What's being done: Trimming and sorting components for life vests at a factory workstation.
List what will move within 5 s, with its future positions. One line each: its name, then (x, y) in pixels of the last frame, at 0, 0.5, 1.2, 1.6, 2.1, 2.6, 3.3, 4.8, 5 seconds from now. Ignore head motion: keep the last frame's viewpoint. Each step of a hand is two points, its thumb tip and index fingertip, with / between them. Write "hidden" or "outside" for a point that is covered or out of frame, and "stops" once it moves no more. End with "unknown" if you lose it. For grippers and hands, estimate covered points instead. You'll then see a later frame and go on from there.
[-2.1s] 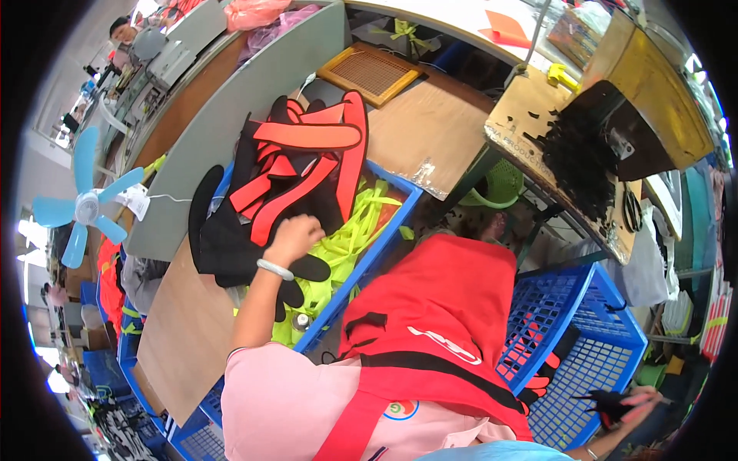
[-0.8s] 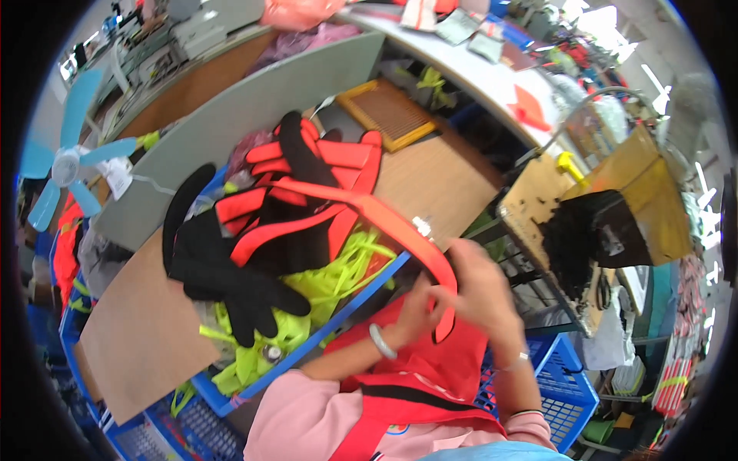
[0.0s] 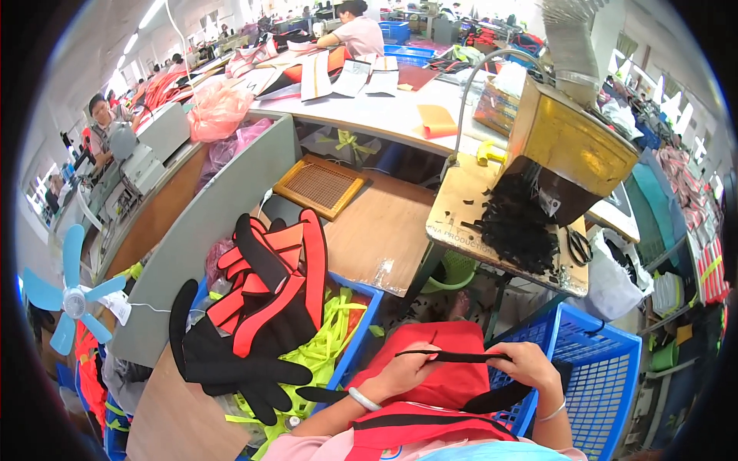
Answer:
pair of red and black padded straps: (457, 357) (464, 348) (506, 268) (510, 267) (518, 253) (526, 246) (534, 312) (495, 252) (495, 249)
left hand: (436, 361)/(435, 356) (459, 366)/(448, 353) (522, 220)/(519, 224) (527, 225)/(523, 230) (529, 210)/(526, 214) (521, 192)/(521, 197) (545, 294)/(548, 298) (525, 221)/(516, 216) (524, 216)/(516, 215)
right hand: (493, 361)/(490, 352) (496, 347)/(499, 341) (554, 254)/(552, 252) (557, 247)/(554, 246) (558, 231)/(554, 232) (562, 227)/(558, 232) (590, 287)/(585, 286) (550, 219)/(542, 226) (550, 214)/(541, 221)

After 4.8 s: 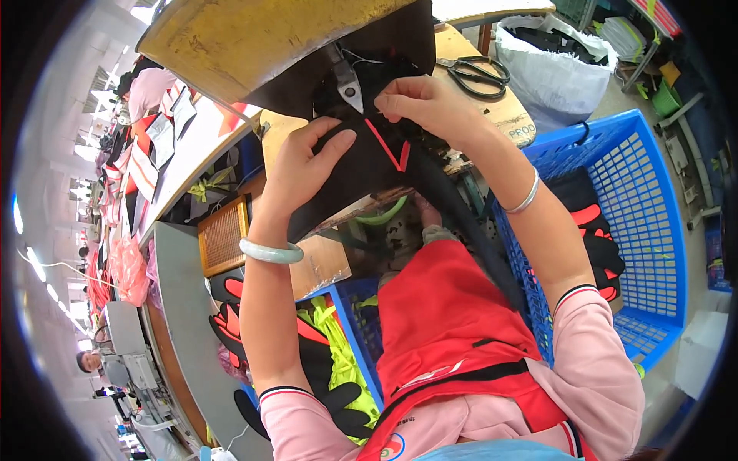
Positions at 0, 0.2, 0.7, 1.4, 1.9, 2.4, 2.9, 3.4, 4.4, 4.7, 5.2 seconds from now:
pair of red and black padded straps: (386, 161) (385, 158) (377, 217) (458, 343) (399, 189) (379, 145) (420, 148) (459, 283) (639, 220) hidden hidden
chain of linked red and black padded straps: (228, 323) (228, 323) (228, 323) (228, 323) (228, 323) (228, 323) (228, 323) (228, 323) (228, 323) (251, 352) (329, 378)
left hand: (351, 137)/(343, 134) (344, 133)/(342, 133) (339, 203)/(331, 180) (416, 354)/(415, 332) (334, 201)/(317, 181) (318, 153)/(307, 144) (289, 173)/(285, 172) (419, 312)/(417, 306) (284, 349)/(278, 358) (284, 365)/(263, 362) (374, 404)/(355, 389)
right hand: (378, 103)/(382, 116) (373, 98)/(375, 111) (413, 246)/(403, 181) (465, 333)/(462, 310) (442, 146)/(449, 133) (411, 105)/(421, 95) (447, 117)/(452, 116) (487, 249)/(473, 229) (659, 180)/(651, 165) (568, 199)/(563, 184) (358, 325)/(333, 320)

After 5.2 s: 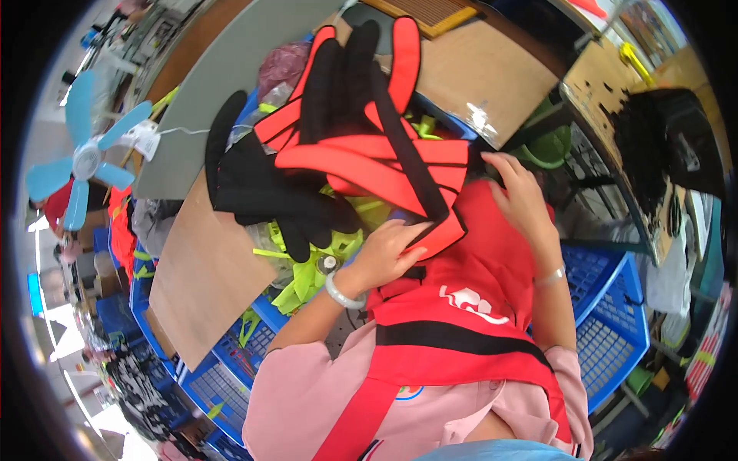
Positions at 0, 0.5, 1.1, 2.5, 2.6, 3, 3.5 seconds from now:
chain of linked red and black padded straps: (417, 184) (425, 215) (500, 247) (636, 225) (636, 221) (629, 200) (623, 188)
left hand: (421, 251)/(425, 221) (354, 280)/(359, 252) (422, 201)/(430, 169) (657, 189)/(647, 181) (670, 185)/(660, 180) (674, 166)/(667, 166) (671, 151)/(667, 152)
right hand: (498, 187)/(493, 160) (476, 161)/(465, 136) (643, 286)/(647, 266) (678, 226)/(672, 224) (679, 219)/(672, 216) (681, 195)/(673, 191) (682, 178)/(673, 177)

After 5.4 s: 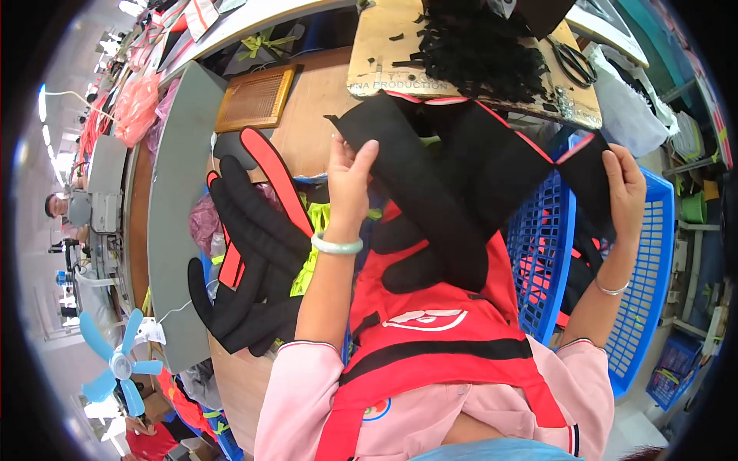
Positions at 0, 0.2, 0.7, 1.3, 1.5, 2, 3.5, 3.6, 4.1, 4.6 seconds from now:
chain of linked red and black padded straps: (461, 167) (474, 170) (497, 171) (502, 122) (501, 112) (501, 106) (503, 111) (500, 101) (498, 89) (508, 166)
left hand: (367, 140)/(362, 131) (437, 152)/(394, 102) (481, 122)/(485, 109) (483, 29)/(478, 35) (481, 20)/(474, 28) (476, 12)/(474, 17) (471, 47)/(461, 43) (467, 39)/(457, 37) (464, 21)/(455, 19) (426, 156)/(449, 147)
right hand: (607, 154)/(601, 152) (551, 175)/(573, 123) (529, 137)/(516, 119) (514, 51)/(511, 57) (514, 41)/(509, 44) (513, 35)/(510, 36) (536, 63)/(537, 62) (528, 53)/(530, 54) (526, 31)/(529, 34) (544, 113)/(547, 124)

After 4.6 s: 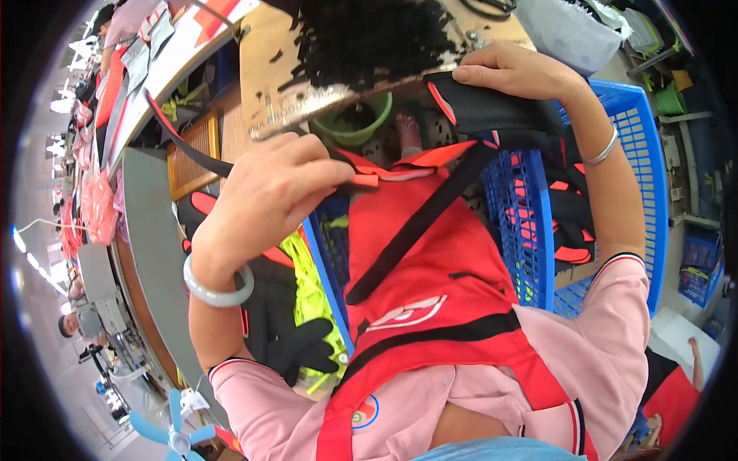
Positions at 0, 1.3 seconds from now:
chain of linked red and black padded straps: (427, 159) (395, 339)
left hand: (325, 192)/(344, 173) (331, 371)/(352, 330)
right hand: (455, 76)/(469, 84) (389, 299)/(412, 281)

